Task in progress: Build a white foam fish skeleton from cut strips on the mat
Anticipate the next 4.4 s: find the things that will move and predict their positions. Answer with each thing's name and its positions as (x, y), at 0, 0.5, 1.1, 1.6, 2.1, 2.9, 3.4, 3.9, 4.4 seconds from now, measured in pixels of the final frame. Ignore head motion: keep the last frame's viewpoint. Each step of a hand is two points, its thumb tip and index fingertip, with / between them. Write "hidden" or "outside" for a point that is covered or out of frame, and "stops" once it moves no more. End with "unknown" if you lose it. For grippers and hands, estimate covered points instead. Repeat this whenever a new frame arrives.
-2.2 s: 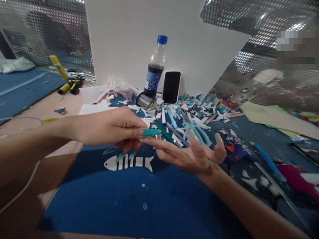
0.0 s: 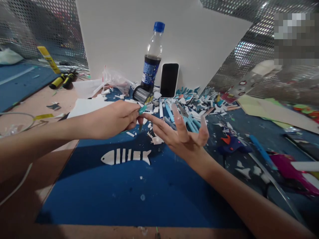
left hand: (138, 113)/(135, 124) (138, 111)/(133, 121) (137, 112)/(134, 120) (135, 114)/(135, 121) (136, 114)/(137, 120) (131, 105)/(134, 106) (144, 111)/(135, 120) (144, 111)/(138, 120) (139, 111)/(136, 119)
right hand: (163, 128)/(143, 118) (166, 122)/(147, 115) (163, 123)/(145, 115) (167, 123)/(146, 117) (164, 125)/(151, 113) (165, 128)/(147, 117) unknown

